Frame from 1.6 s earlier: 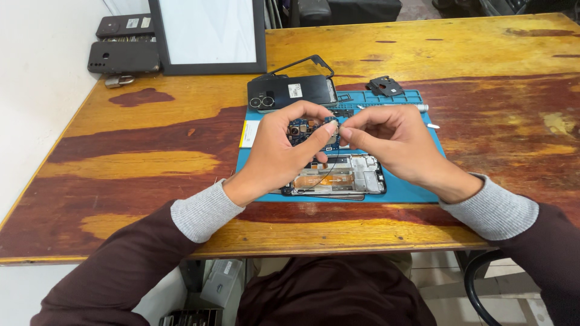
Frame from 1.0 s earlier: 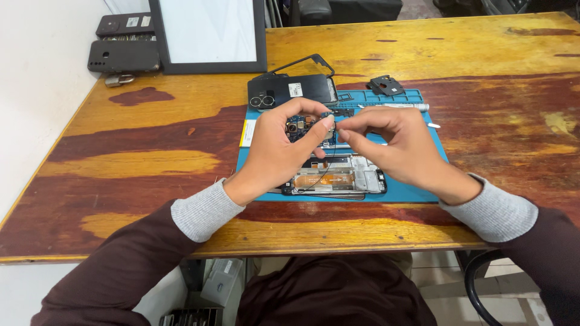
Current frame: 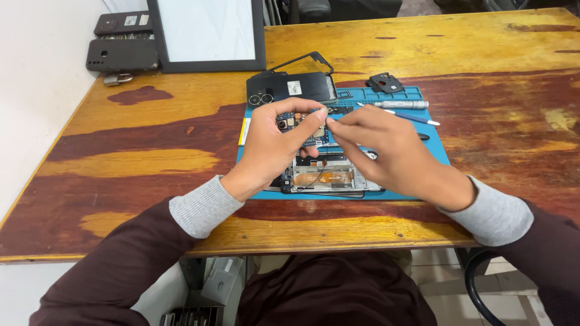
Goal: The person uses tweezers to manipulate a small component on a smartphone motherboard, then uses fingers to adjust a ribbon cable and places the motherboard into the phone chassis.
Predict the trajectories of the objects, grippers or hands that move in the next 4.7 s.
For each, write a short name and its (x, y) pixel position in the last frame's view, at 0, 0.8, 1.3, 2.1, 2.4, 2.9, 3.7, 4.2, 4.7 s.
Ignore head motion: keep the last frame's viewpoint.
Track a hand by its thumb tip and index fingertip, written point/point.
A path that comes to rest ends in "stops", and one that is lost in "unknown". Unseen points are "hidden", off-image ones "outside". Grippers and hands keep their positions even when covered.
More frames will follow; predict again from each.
left hand: (322, 114)/(328, 112) (331, 123)/(334, 115) (332, 126)/(335, 118) (326, 118)/(331, 107) (328, 123)/(330, 108) (327, 122)/(329, 107) (325, 128)/(329, 106) stops
right hand: (341, 144)/(328, 122) (343, 135)/(337, 133) (343, 134)/(337, 134) (335, 146)/(327, 144) (335, 146)/(331, 150) (336, 142)/(333, 149) (338, 136)/(339, 148) (336, 140)/(339, 149) (336, 141)/(343, 153)

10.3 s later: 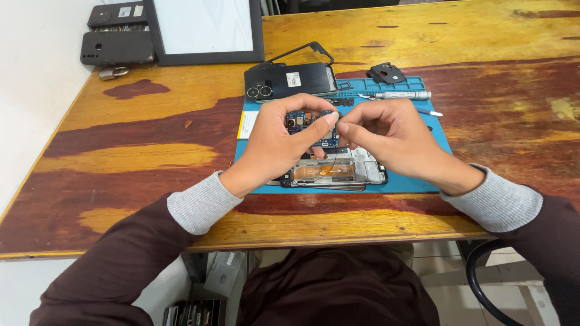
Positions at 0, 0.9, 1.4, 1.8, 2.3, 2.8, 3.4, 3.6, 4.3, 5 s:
blue phone motherboard: (311, 127) (312, 128) (312, 128) (313, 127) (313, 128) (325, 133) (361, 144) (367, 151) (349, 144) (344, 142)
black cleaning brush: hidden hidden hidden hidden hidden (367, 121) (367, 121) (367, 121) (376, 123) (383, 125)
left hand: (333, 120)/(337, 113) (331, 120)/(338, 113) (329, 118)/(338, 112) (330, 116)/(339, 112) (331, 118)/(339, 115) (341, 128)/(317, 87) (344, 190)/(334, 107) (342, 191)/(342, 120) (358, 171)/(348, 107) (345, 162)/(344, 107)
right hand: (344, 129)/(338, 134) (344, 128)/(337, 133) (345, 128)/(338, 132) (349, 118)/(342, 121) (346, 121)/(341, 123) (348, 129)/(332, 109) (380, 144)/(355, 114) (379, 154)/(363, 124) (367, 121)/(348, 114) (378, 128)/(379, 110)

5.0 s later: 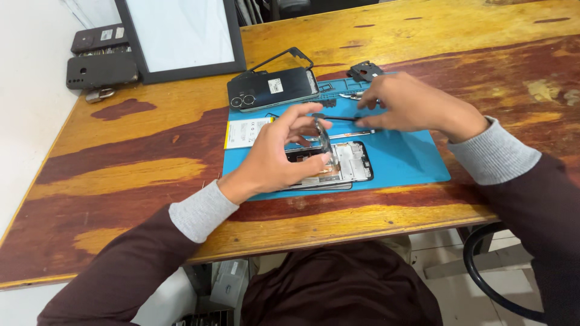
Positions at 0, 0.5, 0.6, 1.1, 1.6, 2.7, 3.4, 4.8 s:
blue phone motherboard: (324, 141) (319, 148) (317, 147) (319, 148) (318, 145) (353, 155) (349, 161) (347, 165)
black cleaning brush: (364, 120) (363, 129) (360, 134) (362, 138) (372, 130) (377, 122) (380, 127) (379, 127)
left hand: (326, 161)/(321, 107) (309, 166)/(322, 124) (308, 167)/(322, 125) (308, 170)/(323, 129) (309, 165)/(322, 122) (362, 180)/(354, 134) (354, 184)/(356, 139) (348, 193)/(350, 148)
right hand: (359, 124)/(359, 107) (362, 131)/(356, 129) (359, 141)/(355, 138) (364, 143)/(367, 143) (375, 137)/(375, 137) (371, 130)/(381, 120) stops

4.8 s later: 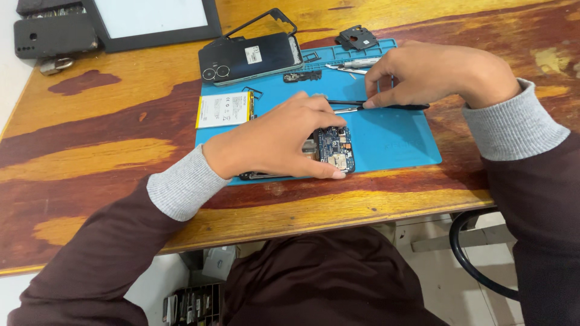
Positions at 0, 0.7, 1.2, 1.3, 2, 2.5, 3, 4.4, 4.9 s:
black cleaning brush: (372, 105) (371, 104) (367, 110) (339, 111) stops
left hand: (335, 180)/(339, 129) (337, 177)/(341, 132) (312, 182)/(306, 148) (315, 181)/(308, 152) (318, 183)/(326, 164) (316, 185)/(326, 163) (316, 182)/(315, 153) (317, 194)/(311, 157) (321, 196)/(314, 155)
right hand: (366, 109)/(375, 99) (370, 105)/(376, 95) (367, 106)/(375, 91) (366, 105)/(375, 89) (351, 155)/(359, 131) (346, 155)/(359, 130) (363, 180)/(346, 163) (352, 181)/(341, 164) (352, 175)/(342, 167)

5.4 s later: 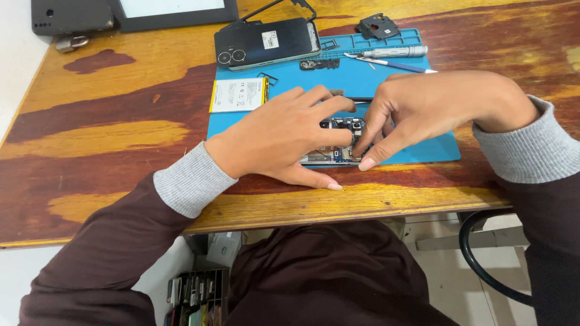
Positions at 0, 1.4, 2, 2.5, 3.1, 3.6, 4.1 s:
left hand: (337, 191)/(336, 144) (336, 198)/(326, 150) (337, 186)/(321, 151) (333, 185)/(318, 148) (334, 185)/(324, 152) (333, 174)/(324, 153) (331, 189)/(322, 159)

